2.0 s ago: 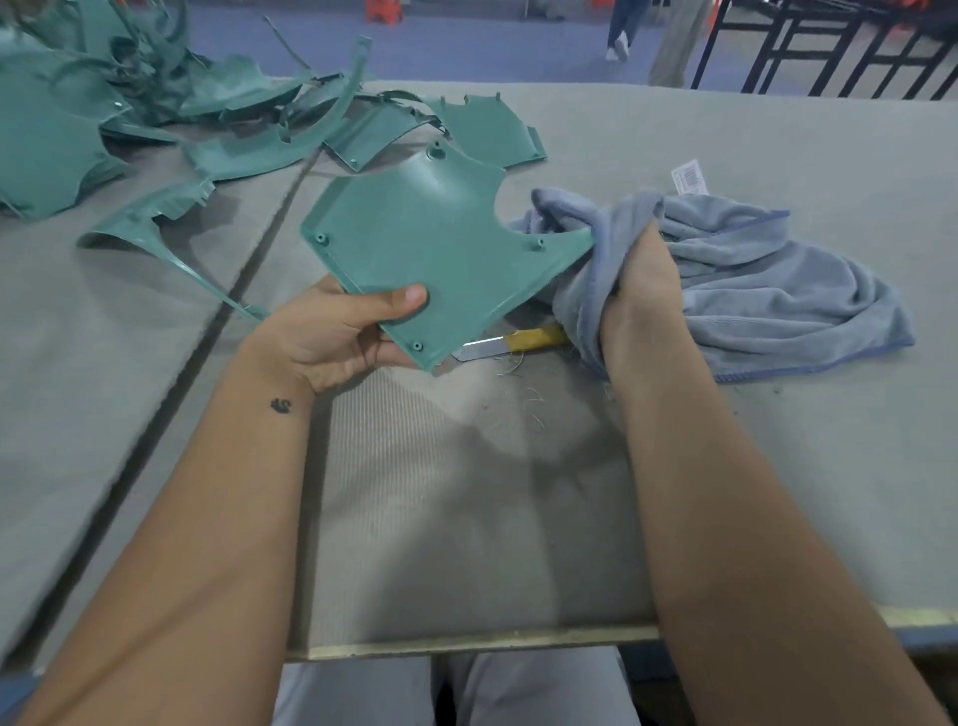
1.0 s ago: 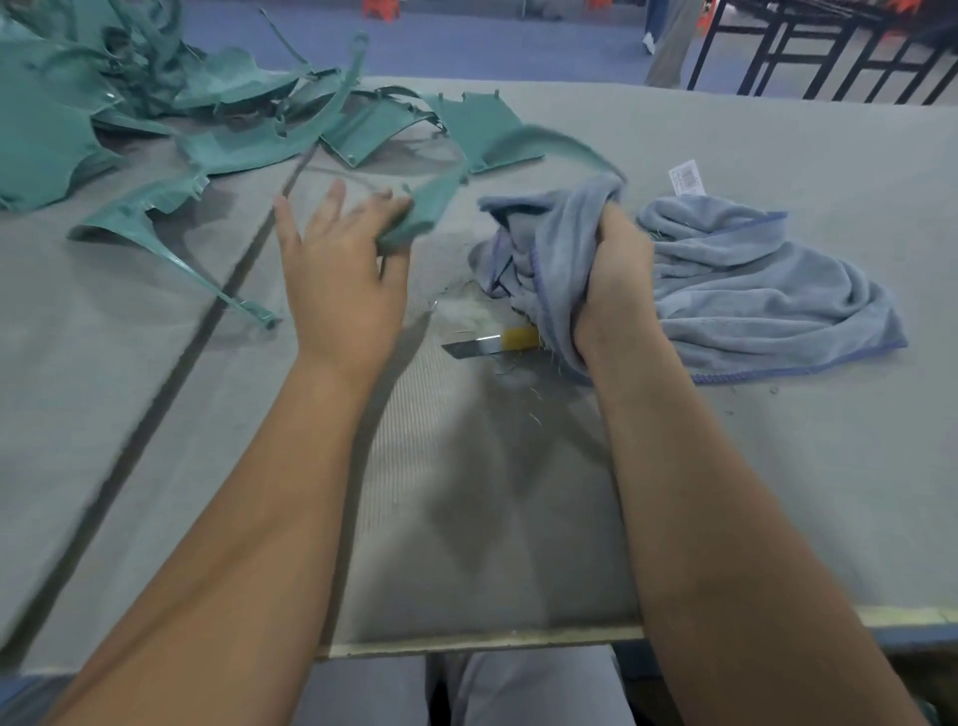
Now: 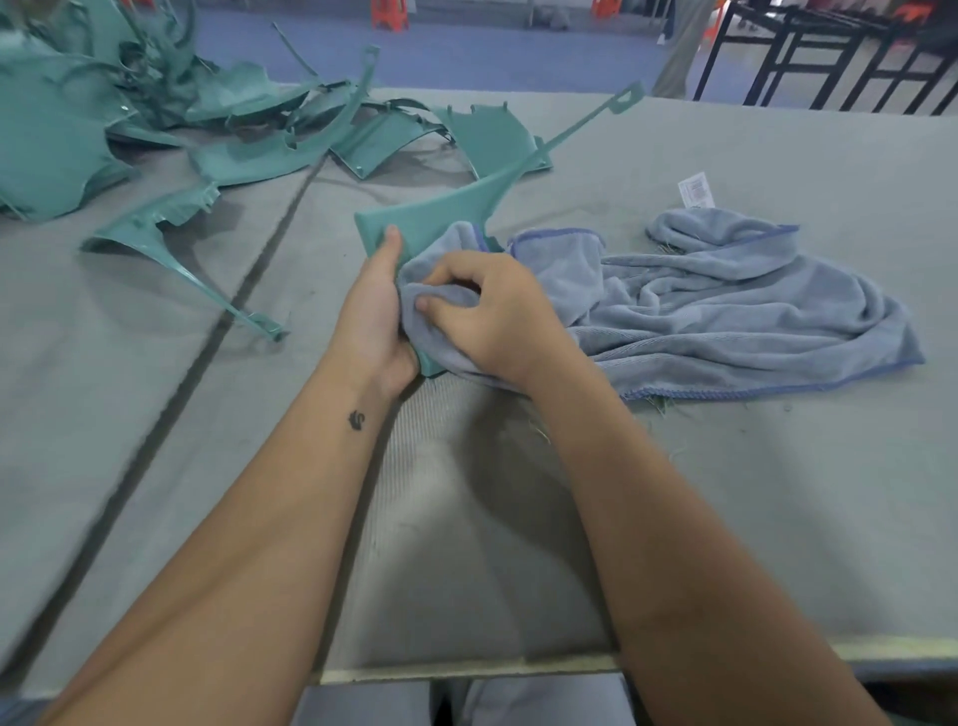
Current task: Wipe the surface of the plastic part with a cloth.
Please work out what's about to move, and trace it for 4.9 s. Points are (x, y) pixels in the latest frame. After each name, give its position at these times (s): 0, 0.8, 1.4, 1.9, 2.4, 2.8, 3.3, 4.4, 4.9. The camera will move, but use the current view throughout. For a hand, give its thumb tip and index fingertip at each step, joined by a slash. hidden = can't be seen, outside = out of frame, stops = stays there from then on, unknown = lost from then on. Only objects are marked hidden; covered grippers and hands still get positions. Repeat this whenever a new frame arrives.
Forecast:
wide green plastic panel with thin arm: (442, 225) (439, 266) (447, 250) (460, 243) (467, 248) (459, 242) (430, 237) (459, 204) (375, 229)
blue-grey cloth: (689, 307) (695, 314) (720, 310) (706, 312) (712, 302) (705, 304) (691, 302) (672, 304) (669, 308)
left hand: (396, 230)/(467, 243) (386, 233)/(448, 249) (440, 289)/(440, 240) (464, 312)/(486, 245) (470, 317)/(485, 264) (471, 311)/(484, 260) (470, 283)/(482, 273) (474, 289)/(467, 267) (325, 222)/(391, 218)
right hand: (427, 295)/(425, 302) (479, 263)/(479, 278) (577, 213)/(583, 214) (506, 244)/(497, 244) (546, 173)/(547, 179) (534, 172)/(517, 171) (466, 167)/(453, 170) (413, 245)/(439, 269) (411, 298)/(428, 305)

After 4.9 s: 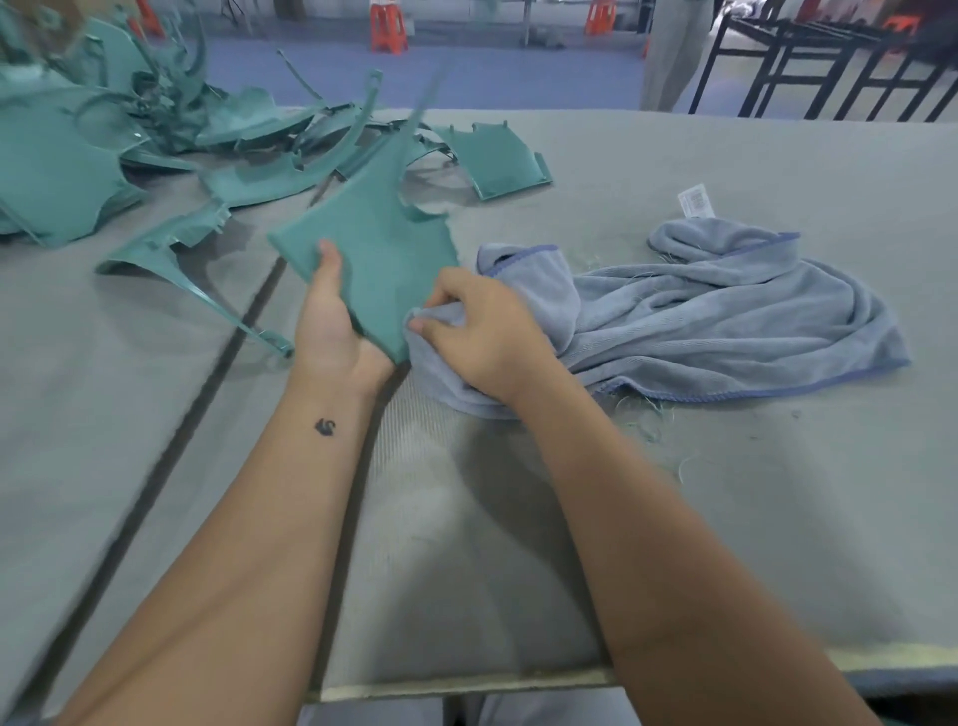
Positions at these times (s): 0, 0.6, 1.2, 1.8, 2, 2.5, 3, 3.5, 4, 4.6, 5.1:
wide green plastic panel with thin arm: (383, 247) (391, 217) (424, 237) (463, 265) (460, 252) (496, 310) (523, 286) (500, 294) (428, 246) (442, 262) (412, 226)
blue-grey cloth: (674, 317) (674, 318) (689, 318) (712, 316) (713, 317) (722, 313) (730, 314) (724, 317) (707, 318) (730, 316) (716, 318)
left hand: (335, 241)/(398, 236) (384, 249)/(441, 254) (431, 262)/(443, 250) (467, 272)/(486, 275) (452, 266)/(465, 266) (475, 339)/(509, 265) (499, 312)/(526, 259) (464, 340)/(517, 261) (421, 263)/(406, 241) (424, 290)/(433, 263) (410, 266)/(409, 240)
right hand: (419, 313)/(436, 319) (420, 282)/(424, 291) (488, 264)/(497, 276) (519, 240)/(527, 250) (543, 218)/(541, 232) (595, 222)/(585, 240) (612, 241)/(548, 248) (542, 236)/(530, 260) (506, 249)/(503, 277) (576, 252)/(568, 270) (548, 242)/(530, 243)

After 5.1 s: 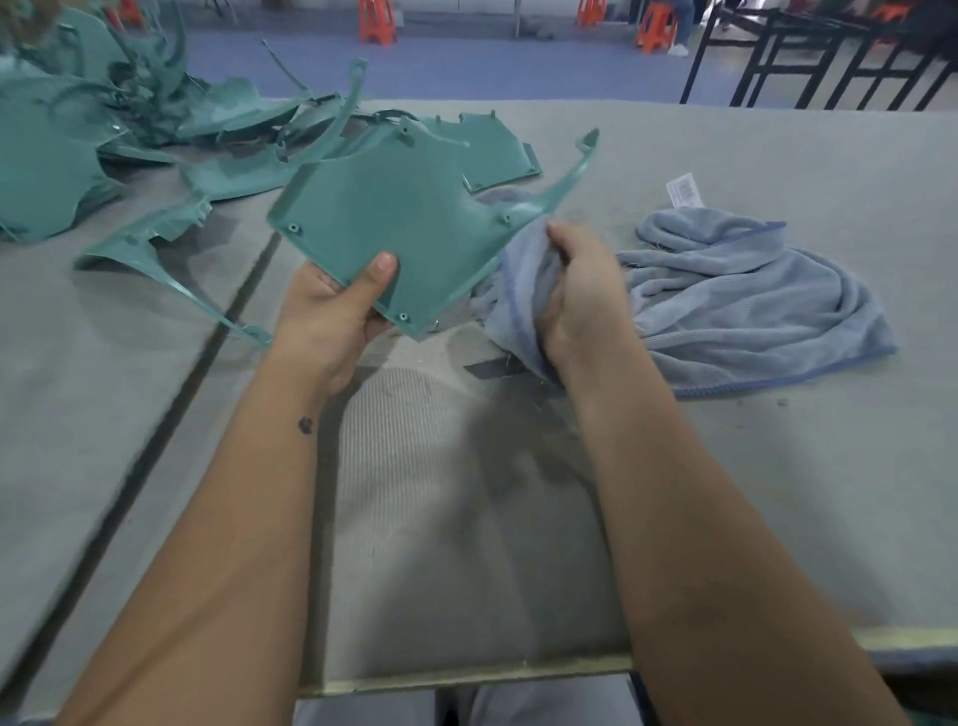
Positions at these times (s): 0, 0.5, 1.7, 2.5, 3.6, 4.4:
wide green plastic panel with thin arm: (397, 217) (429, 248) (385, 210) (375, 228) (333, 242) (522, 240)
blue-grey cloth: (704, 307) (717, 307) (682, 310) (690, 308) (669, 313) (711, 310)
left hand: (395, 257)/(393, 231) (412, 276)/(418, 252) (383, 239)/(391, 219) (350, 224)/(371, 227) (307, 241)/(334, 230) (436, 225)/(427, 218)
right hand: (535, 232)/(517, 233) (602, 236)/(599, 233) (464, 266)/(462, 269) (507, 232)/(516, 232) (444, 271)/(450, 309) (658, 275)/(650, 270)

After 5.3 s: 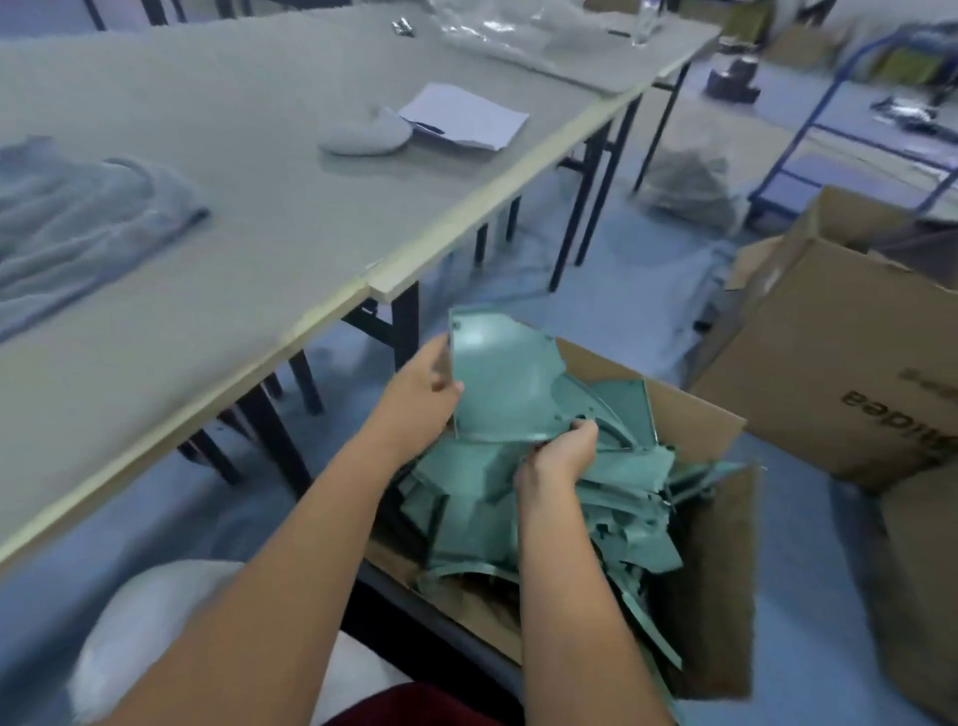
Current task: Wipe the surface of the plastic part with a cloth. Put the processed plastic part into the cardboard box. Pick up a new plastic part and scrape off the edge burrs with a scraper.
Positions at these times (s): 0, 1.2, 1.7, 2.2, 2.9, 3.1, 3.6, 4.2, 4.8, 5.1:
blue-grey cloth: (82, 232) (82, 232) outside outside outside stops
left hand: (458, 379)/(468, 323) outside outside outside unknown
right hand: (559, 421)/(560, 421) outside outside outside outside outside outside outside outside outside

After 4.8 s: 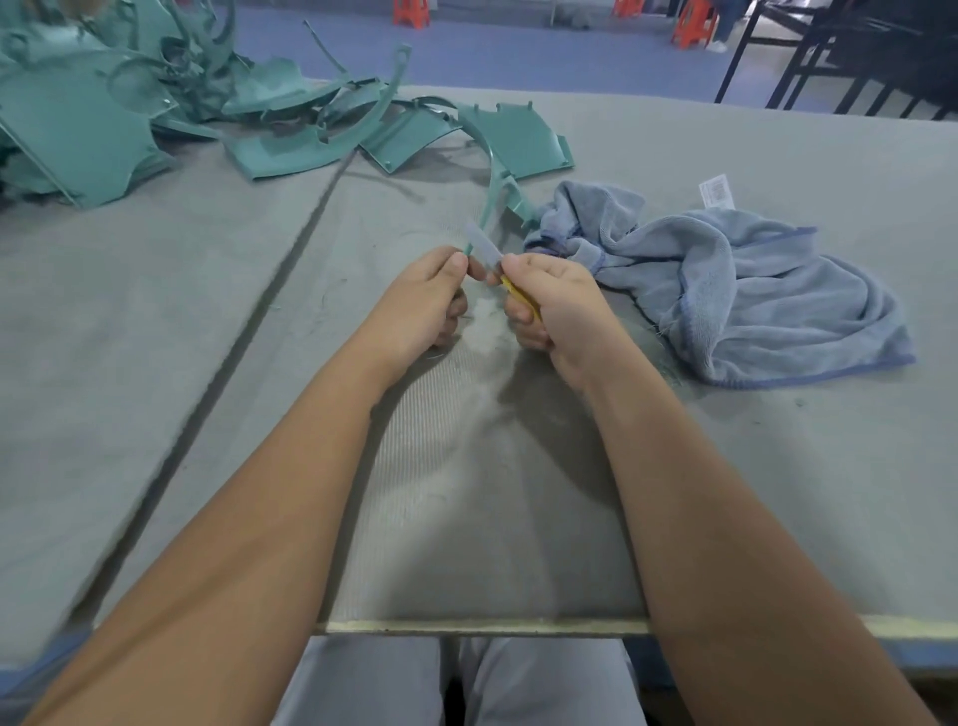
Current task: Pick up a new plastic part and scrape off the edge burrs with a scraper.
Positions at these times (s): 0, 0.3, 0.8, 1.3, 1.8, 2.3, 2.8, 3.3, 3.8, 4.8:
yellow-handled scraper knife: (497, 266) (486, 267) (514, 249) (471, 279) (466, 271) (524, 236) (480, 266) (469, 262) (527, 231) (485, 253)
narrow curved green plastic part: (501, 183) (508, 190) (509, 197) (507, 197) (508, 193) (504, 185) (512, 200) (504, 206) (506, 197) (521, 207)
left hand: (457, 255)/(483, 282) (487, 270)/(477, 298) (490, 269)/(462, 298) (486, 277)/(474, 308) (485, 272)/(478, 302) (495, 261)/(457, 301) (473, 283)/(496, 296) (500, 260)/(489, 298) (485, 281)/(444, 322) (454, 284)/(466, 262)
right hand: (505, 261)/(496, 283) (499, 267)/(496, 300) (525, 252)/(518, 285) (486, 281)/(493, 313) (489, 275)/(495, 309) (532, 244)/(527, 266) (493, 264)/(499, 297) (498, 265)/(503, 300) (542, 242)/(536, 272) (498, 250)/(486, 282)

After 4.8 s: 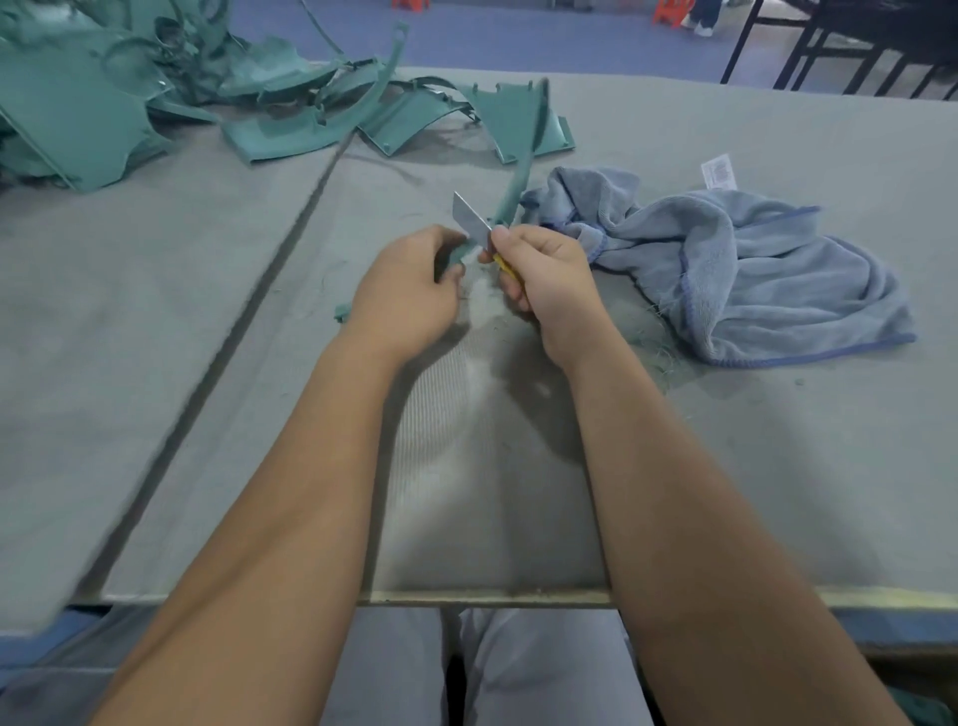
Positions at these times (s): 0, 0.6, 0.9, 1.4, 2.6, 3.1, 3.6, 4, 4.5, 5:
yellow-handled scraper knife: (484, 233) (465, 240) (471, 243) (480, 238) (512, 215) (500, 223) (479, 233) (474, 224) (505, 209) (545, 162)
narrow curved green plastic part: (518, 183) (525, 188) (528, 188) (527, 187) (530, 174) (535, 185) (534, 187) (534, 183) (532, 173) (513, 209)
left hand: (453, 265)/(464, 243) (491, 240)/(497, 267) (499, 246)/(499, 258) (492, 240)/(485, 266) (477, 231)/(459, 271) (486, 250)/(499, 226) (493, 230)/(500, 275) (497, 214)/(503, 263) (480, 236)/(474, 286) (478, 248)/(483, 295)
right hand: (496, 230)/(484, 262) (488, 245)/(496, 278) (492, 242)/(496, 274) (502, 237)/(502, 267) (529, 216)/(529, 258) (520, 220)/(512, 241) (501, 234)/(500, 268) (502, 228)/(504, 262) (523, 212)/(514, 247) (555, 171)/(550, 204)

